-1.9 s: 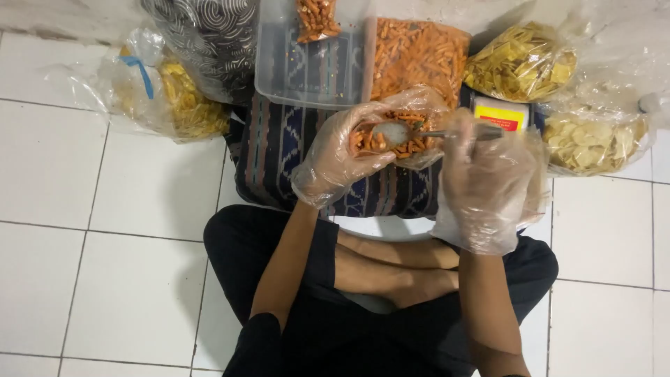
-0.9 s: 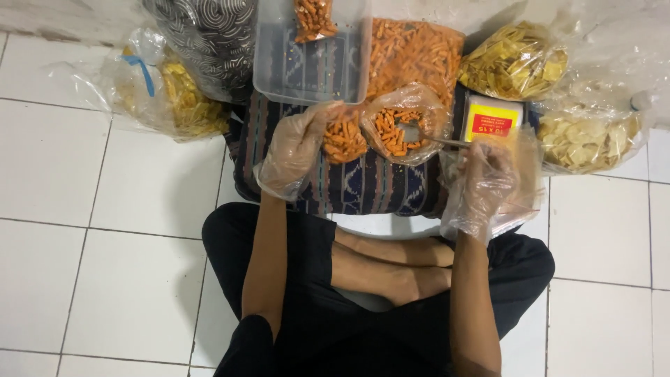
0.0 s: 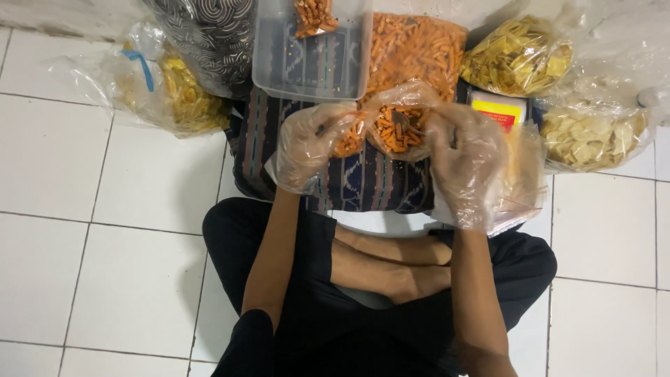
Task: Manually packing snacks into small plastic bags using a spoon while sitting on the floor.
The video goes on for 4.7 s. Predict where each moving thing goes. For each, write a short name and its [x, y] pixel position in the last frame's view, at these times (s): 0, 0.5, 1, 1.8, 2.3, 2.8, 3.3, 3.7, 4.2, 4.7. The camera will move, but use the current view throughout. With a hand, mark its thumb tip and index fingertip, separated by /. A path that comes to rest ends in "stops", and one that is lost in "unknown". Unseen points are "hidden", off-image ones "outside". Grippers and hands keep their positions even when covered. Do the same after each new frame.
small zip bag of orange snack sticks: [350, 134] [367, 139] [363, 140] [366, 146] [363, 149] [363, 152] [359, 118] [354, 39] [338, 26] [344, 18]
left hand: [355, 120]/[356, 110] [371, 131]/[367, 119] [355, 122]/[349, 116] [369, 130]/[365, 129] [361, 141]/[359, 136] [341, 146]/[342, 146] [306, 115]/[320, 119] [334, 118]/[335, 123] [336, 132]/[339, 136] [324, 17]/[327, 10]
right hand: [431, 123]/[436, 113] [393, 122]/[401, 121] [362, 124]/[375, 123] [379, 139]/[390, 131] [377, 146]/[387, 142] [359, 184]/[371, 136] [344, 128]/[360, 95] [333, 48]/[358, 14] [324, 31]/[338, 12] [336, 15]/outside

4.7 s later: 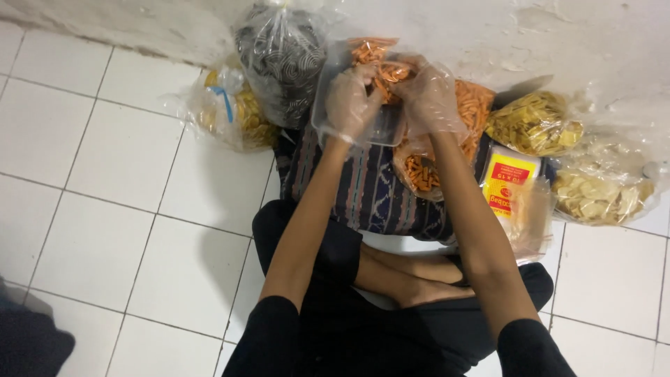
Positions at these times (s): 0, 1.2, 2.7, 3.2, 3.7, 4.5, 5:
metal spoon: [438, 173] hidden hidden [446, 175] [450, 181] [431, 171] [431, 171]
small zip bag of orange snack sticks: [367, 51] [354, 52] [353, 67] stops
left hand: [375, 82]/[378, 76] [354, 65]/[348, 66] [387, 113]/[388, 106] [437, 186]/[441, 180] [436, 194]/[446, 186] [510, 223]/[515, 216] [509, 207]/[519, 195]
right hand: [386, 86]/[391, 63] [397, 74]/[409, 57] [413, 137]/[419, 129] [466, 193]/[474, 183] [470, 193]/[484, 186] [498, 247]/[503, 250] [516, 235]/[516, 237]

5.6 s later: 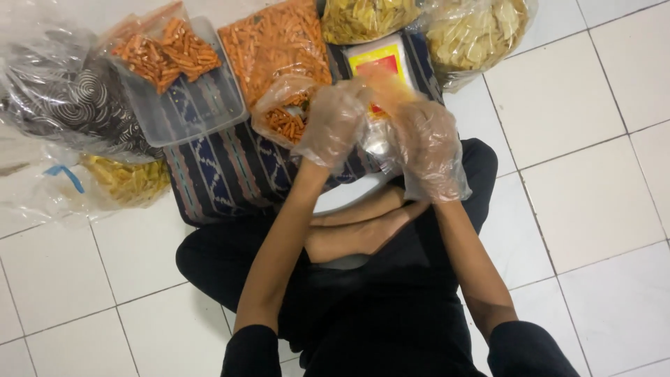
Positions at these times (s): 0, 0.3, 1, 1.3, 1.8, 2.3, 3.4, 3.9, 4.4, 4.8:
small clear zip bag: [389, 96] [379, 94] [379, 111] [370, 109] [371, 127] [284, 148] [299, 150] [290, 156] [286, 149] [287, 141]
left hand: [366, 90]/[367, 104] [360, 113]/[351, 111] [370, 123]/[366, 119] [373, 130]/[371, 125] [367, 170]/[346, 140] [324, 173]/[258, 114] [314, 184]/[279, 124] [311, 189]/[275, 130] [307, 178]/[270, 118] [305, 167]/[271, 110]
right hand: [397, 112]/[404, 102] [383, 133]/[381, 121] [399, 111]/[395, 108] [390, 114]/[389, 116] [406, 101]/[403, 118] [273, 149]/[274, 133] [289, 150]/[304, 161] [282, 154]/[293, 165] [283, 140]/[280, 128] [288, 135]/[285, 129]

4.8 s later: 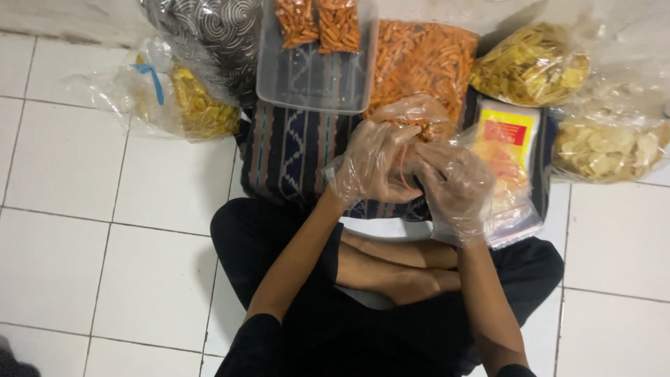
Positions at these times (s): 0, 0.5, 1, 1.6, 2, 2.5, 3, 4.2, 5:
small clear zip bag: [416, 163] [413, 159] [415, 163] [416, 164] [418, 165] [414, 168] [412, 173] [403, 169] [403, 170]
left hand: [423, 198]/[420, 127] [428, 176]/[420, 124] [428, 186]/[420, 128] [430, 191]/[425, 131] [429, 195]/[427, 132] [427, 198]/[424, 129] [416, 193]/[417, 134] [410, 193]/[411, 129] [408, 193]/[411, 136]
right hand: [416, 156]/[419, 150] [410, 155]/[417, 146] [418, 160]/[423, 146] [416, 157]/[416, 158] [420, 144]/[422, 154] [411, 148]/[415, 163] [402, 170]/[411, 172] [408, 175]/[407, 169] [409, 174]/[405, 168]

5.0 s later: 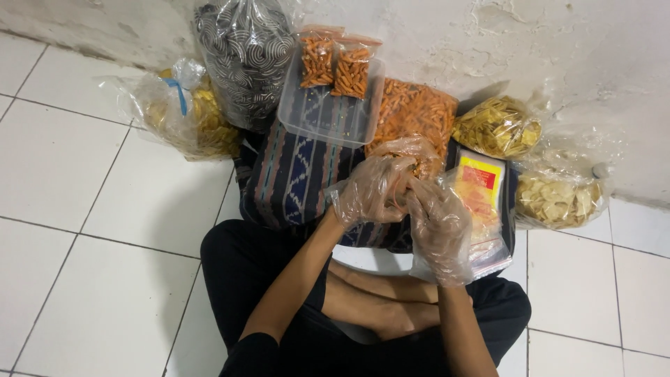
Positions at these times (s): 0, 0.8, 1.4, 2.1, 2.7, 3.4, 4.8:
small clear zip bag: [407, 191] [404, 192] [409, 194] [405, 193] [410, 195] [414, 197] [392, 198]
left hand: [408, 214]/[415, 164] [412, 213]/[417, 161] [410, 214]/[415, 167] [411, 211]/[412, 176] [410, 221]/[417, 185] [410, 209]/[415, 187] [401, 215]/[401, 188]
right hand: [414, 193]/[412, 187] [415, 191]/[423, 187] [414, 164]/[410, 190] [400, 170]/[410, 189] [413, 179]/[416, 189] [423, 186]/[427, 191] [391, 210]/[388, 199]

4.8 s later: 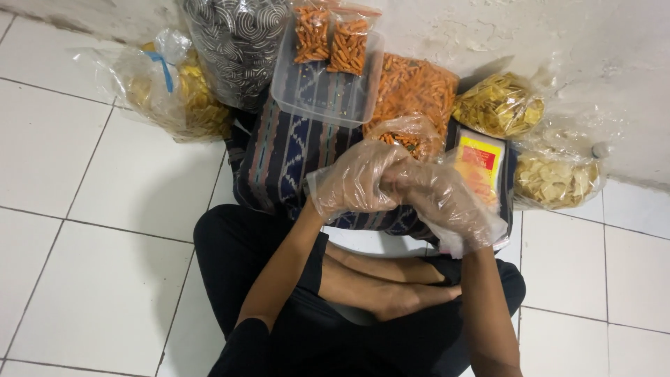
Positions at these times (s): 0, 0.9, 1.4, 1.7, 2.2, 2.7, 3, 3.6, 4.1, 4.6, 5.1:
metal spoon: hidden [422, 164] [422, 164] [422, 164] [422, 164] [423, 163] [433, 149] [441, 152] [444, 161] [427, 160] [418, 167]
small clear zip bag: [393, 180] [390, 193] [402, 194] [396, 195] [374, 174] [374, 167] [373, 162] [375, 164] [376, 161] [384, 163] [377, 157]
left hand: [401, 198]/[402, 170] [395, 200]/[390, 184] [404, 192]/[399, 185] [399, 190]/[398, 181] [383, 193]/[374, 164] [393, 189]/[390, 147] [399, 175]/[390, 153] [396, 179]/[384, 150] [403, 168]/[383, 152] [407, 170]/[382, 153] [403, 163]/[385, 144]
right hand: [391, 192]/[389, 181] [386, 204]/[387, 195] [385, 201]/[395, 202] [387, 203]/[393, 203] [406, 186]/[401, 177] [429, 172]/[442, 175] [439, 147]/[442, 148] [449, 149]/[445, 150] [460, 155]/[450, 156] [450, 155]/[444, 159] [457, 169]/[439, 171]

